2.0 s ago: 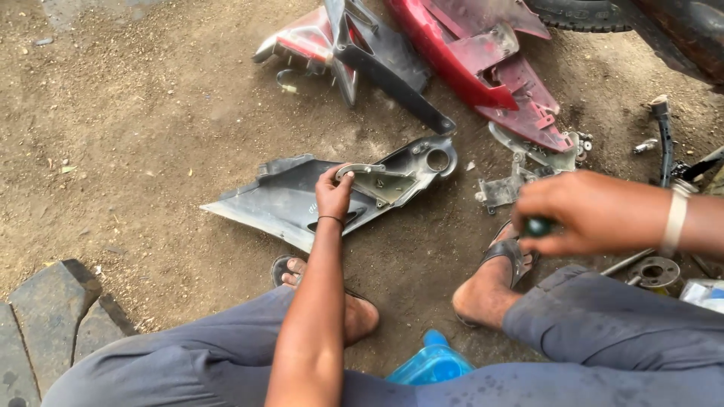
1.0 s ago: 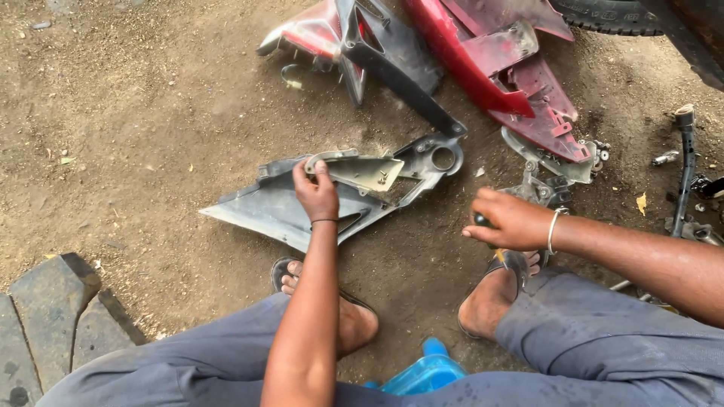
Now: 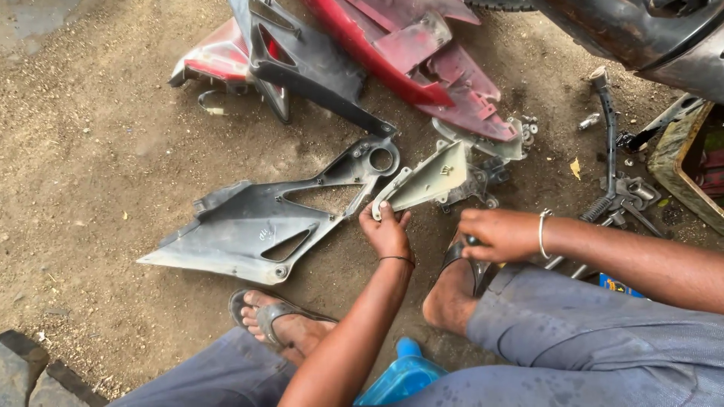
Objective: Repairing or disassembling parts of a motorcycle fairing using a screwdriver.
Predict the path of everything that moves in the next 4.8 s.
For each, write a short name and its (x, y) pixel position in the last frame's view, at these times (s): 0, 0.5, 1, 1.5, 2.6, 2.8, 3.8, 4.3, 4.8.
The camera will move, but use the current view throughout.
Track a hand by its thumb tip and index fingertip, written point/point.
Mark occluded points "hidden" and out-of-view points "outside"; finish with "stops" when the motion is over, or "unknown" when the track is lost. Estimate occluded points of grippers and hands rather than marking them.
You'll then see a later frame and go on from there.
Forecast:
green and yellow screwdriver: (472, 240) (559, 170) (600, 257) (602, 268) (418, 141) (384, 168) (366, 186) (346, 186) (362, 187)
beige triangular plastic insert: (430, 179) (414, 195) (438, 178) (443, 174) (418, 170) stops
gray fairing panel with ring end: (256, 224) (256, 224) (256, 224) (256, 224) (251, 230) (242, 238) (238, 243) stops
gray metal mounting bracket: (477, 183) (465, 185) (543, 202) (563, 212) (535, 208) stops
left hand: (383, 203)/(377, 204) (377, 223)/(372, 223) (406, 205)/(397, 206) (416, 192)/(398, 190) (386, 207)/(376, 205) (378, 200)/(364, 192) (371, 198)/(361, 189) stops
right hand: (467, 255)/(472, 243) (494, 196)/(471, 191) (558, 216)/(555, 212) (581, 226)/(572, 212) (398, 133)/(399, 136) (399, 150)/(389, 165) (390, 181)/(375, 190) (357, 180)/(353, 181) (370, 184)/(370, 198)

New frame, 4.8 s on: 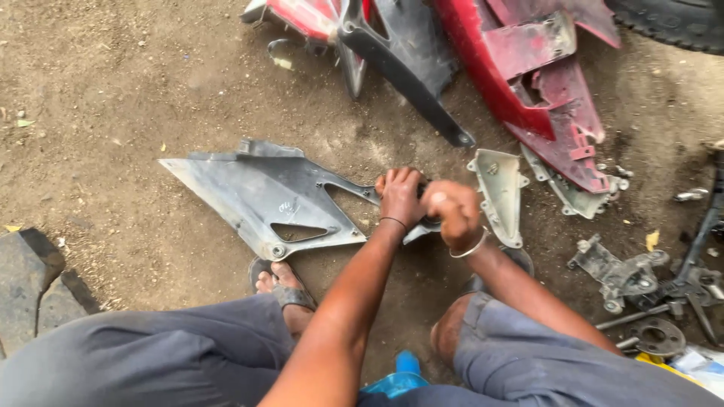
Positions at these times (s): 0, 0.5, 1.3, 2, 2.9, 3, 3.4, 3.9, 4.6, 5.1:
green and yellow screwdriver: (441, 191) (451, 195) (446, 188) (464, 196) (451, 192) (456, 198) (467, 213) (449, 186) (453, 203) (447, 201)
gray fairing panel with ring end: (283, 200) (294, 199) (296, 200) (295, 203) (294, 204) (293, 206) (295, 205) (291, 201) (296, 205) (299, 207)
right hand: (454, 193)/(447, 206) (455, 183)/(478, 182) (449, 197)/(456, 187) (495, 207)/(481, 197) (473, 209)/(458, 189) (486, 210)/(460, 196) (492, 246)/(475, 232) (461, 187)/(452, 193) (466, 216)/(453, 220) (462, 212)/(447, 212)

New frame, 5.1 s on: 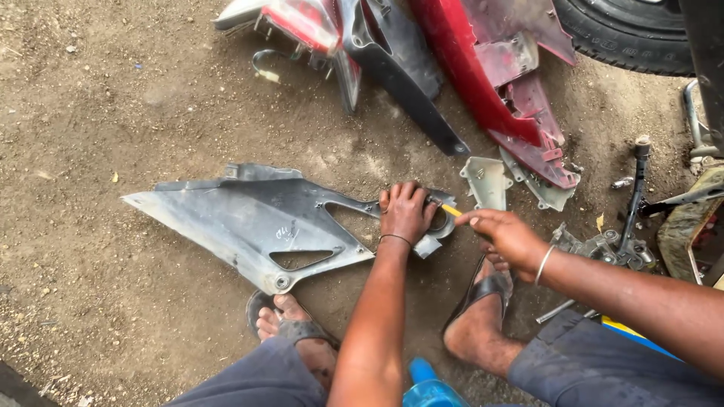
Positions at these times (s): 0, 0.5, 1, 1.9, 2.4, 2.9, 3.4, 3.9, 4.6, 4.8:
green and yellow screwdriver: (457, 214) (469, 201) (432, 208) (454, 224) (452, 208) (450, 208) (455, 216) (459, 224) (457, 233) (456, 231)
left hand: (435, 206)/(426, 193) (431, 208)/(425, 197) (424, 209)/(422, 198) (430, 211)/(424, 199) (431, 210)/(424, 201) (432, 214)/(425, 204) (424, 217)/(419, 208) (431, 218)/(422, 208) stops
right hand: (474, 224)/(456, 224) (497, 207)/(488, 206) (446, 248)/(432, 226) (460, 238)/(452, 219) (464, 201)/(465, 211) (467, 218)/(460, 205) (443, 234)/(447, 222) (465, 230)/(471, 244) (464, 239)/(466, 254) (464, 233)/(463, 245)

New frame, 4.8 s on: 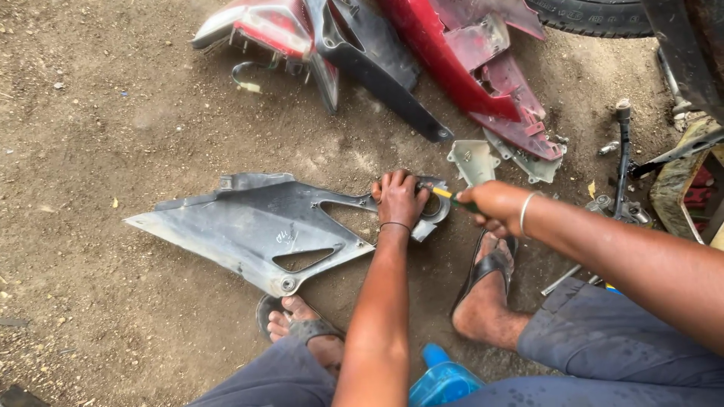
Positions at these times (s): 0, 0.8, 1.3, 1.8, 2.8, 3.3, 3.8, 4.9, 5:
green and yellow screwdriver: (451, 196) (449, 184) (446, 182) (439, 180) (442, 183) (439, 183) (436, 181) (445, 182) (447, 182)
right hand: (460, 196)/(460, 209) (462, 175)/(465, 184) (454, 186)/(449, 185) (442, 195)/(445, 178) (463, 197)/(460, 187) (454, 190)/(460, 181) (457, 200)/(444, 182) (460, 199)/(454, 180) (457, 195)/(465, 166)

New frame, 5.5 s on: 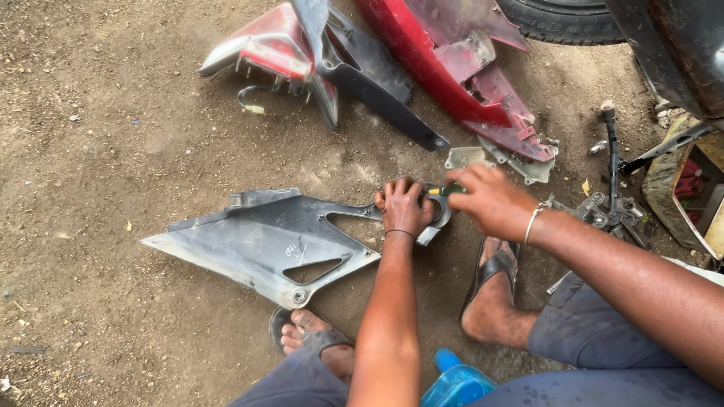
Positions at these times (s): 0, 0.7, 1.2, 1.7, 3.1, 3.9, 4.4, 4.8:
green and yellow screwdriver: (441, 191) (435, 182) (421, 173) (419, 173) (407, 169) (412, 158) (406, 161) (408, 166)
gray fairing panel with ring end: (287, 241) (284, 244) (279, 227) (269, 227) stops
left hand: (423, 201)/(423, 189) (421, 186)/(414, 181) (343, 160)/(344, 160) (401, 177)/(393, 171) (397, 176)/(389, 173) (389, 175)/(389, 174) stops
right hand: (462, 205)/(456, 197) (465, 195)/(451, 194) (441, 183)/(434, 165) (440, 184)/(433, 165) (410, 162)/(420, 151) (396, 146)/(395, 149) (409, 133)/(413, 156) (411, 162)/(420, 159)

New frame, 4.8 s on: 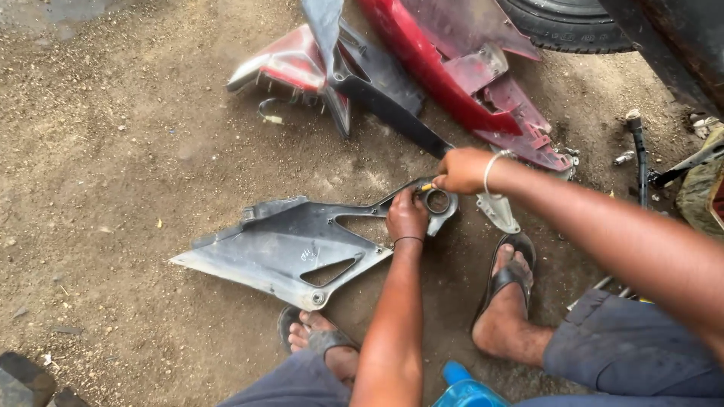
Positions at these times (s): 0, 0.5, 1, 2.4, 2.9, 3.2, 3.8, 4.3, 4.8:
left hand: (415, 198)/(414, 188) (417, 200)/(417, 187) (419, 198)/(417, 185) (425, 199)/(422, 186) stops
right hand: (433, 183)/(443, 179) (449, 203)/(449, 194) (448, 198)/(444, 186) (459, 196)/(446, 184) (458, 199)/(449, 191) (436, 199)/(439, 183) (442, 196)/(447, 178) (456, 200)/(438, 185) (449, 204)/(438, 188)

